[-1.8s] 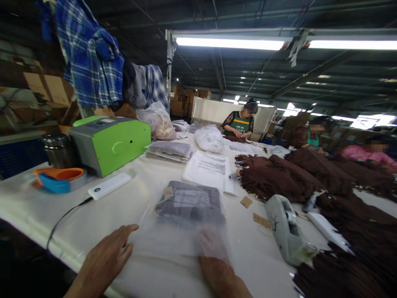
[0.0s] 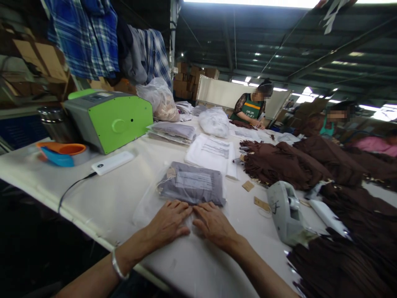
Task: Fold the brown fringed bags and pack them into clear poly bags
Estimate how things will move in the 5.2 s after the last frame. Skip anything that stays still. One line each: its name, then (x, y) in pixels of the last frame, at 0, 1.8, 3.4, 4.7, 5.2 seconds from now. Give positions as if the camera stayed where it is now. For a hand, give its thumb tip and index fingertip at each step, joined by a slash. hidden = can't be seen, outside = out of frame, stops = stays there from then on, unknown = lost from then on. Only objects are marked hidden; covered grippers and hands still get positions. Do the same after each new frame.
folded brown fringed bag: (192, 185) (192, 191) (185, 189) stops
clear poly bag: (188, 203) (190, 195) (182, 191) stops
right hand: (197, 220)/(195, 209) (223, 201)/(225, 210) (302, 206)/(299, 212) (207, 201)/(206, 193) (291, 188)/(290, 191)

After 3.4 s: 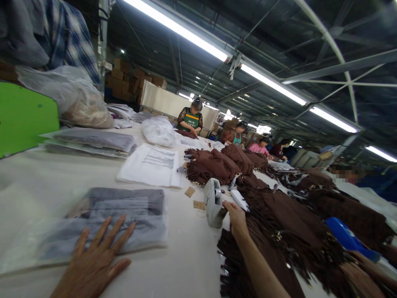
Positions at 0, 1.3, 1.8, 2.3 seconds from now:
left hand: (121, 251)/(133, 229) (133, 263)/(135, 228) (126, 251)/(124, 223) (111, 246)/(114, 240)
right hand: (224, 201)/(223, 206) (144, 226)/(144, 216) (218, 188)/(217, 190) (224, 196)/(225, 202)

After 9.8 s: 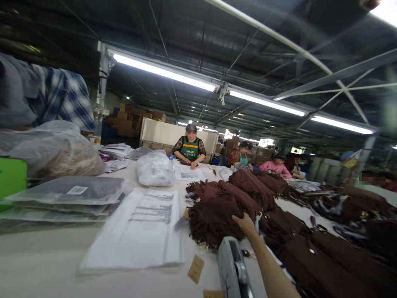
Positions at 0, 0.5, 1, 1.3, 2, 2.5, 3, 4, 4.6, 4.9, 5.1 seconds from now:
brown fringed bag with paper tag: (217, 217) (217, 219) (211, 201) (185, 210) outside hidden outside outside outside outside outside
brown fringed bag: (236, 197) (236, 197) (243, 216) (239, 242) outside hidden hidden outside stops
right hand: (235, 215)/(238, 214) (231, 204)/(234, 205) (222, 168)/(222, 166) (200, 162)/(205, 162) outside unknown

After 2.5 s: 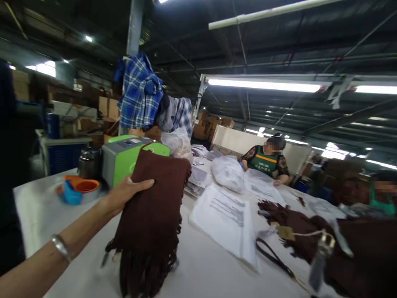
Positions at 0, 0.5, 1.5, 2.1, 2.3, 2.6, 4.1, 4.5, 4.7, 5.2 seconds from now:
brown fringed bag with paper tag: (152, 211) outside outside outside outside outside outside outside outside outside
left hand: (156, 183)/(156, 178) outside outside outside outside outside (156, 257)/(153, 260) outside outside outside

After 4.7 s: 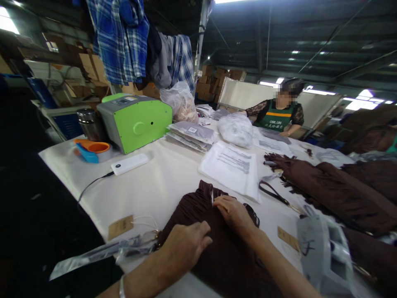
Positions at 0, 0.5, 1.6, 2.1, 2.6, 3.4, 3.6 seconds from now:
left hand: (204, 236)/(204, 234) (211, 281)/(217, 243) (128, 222)/(127, 217) (170, 209)/(174, 211) (181, 218)/(175, 223) (171, 235)/(183, 236) (170, 236)/(177, 242)
right hand: (219, 205)/(212, 206) (209, 212)/(203, 208) (198, 262)/(186, 253) (196, 252)/(194, 231) (191, 202)/(189, 209) (191, 208)/(182, 212) (201, 204)/(190, 204)

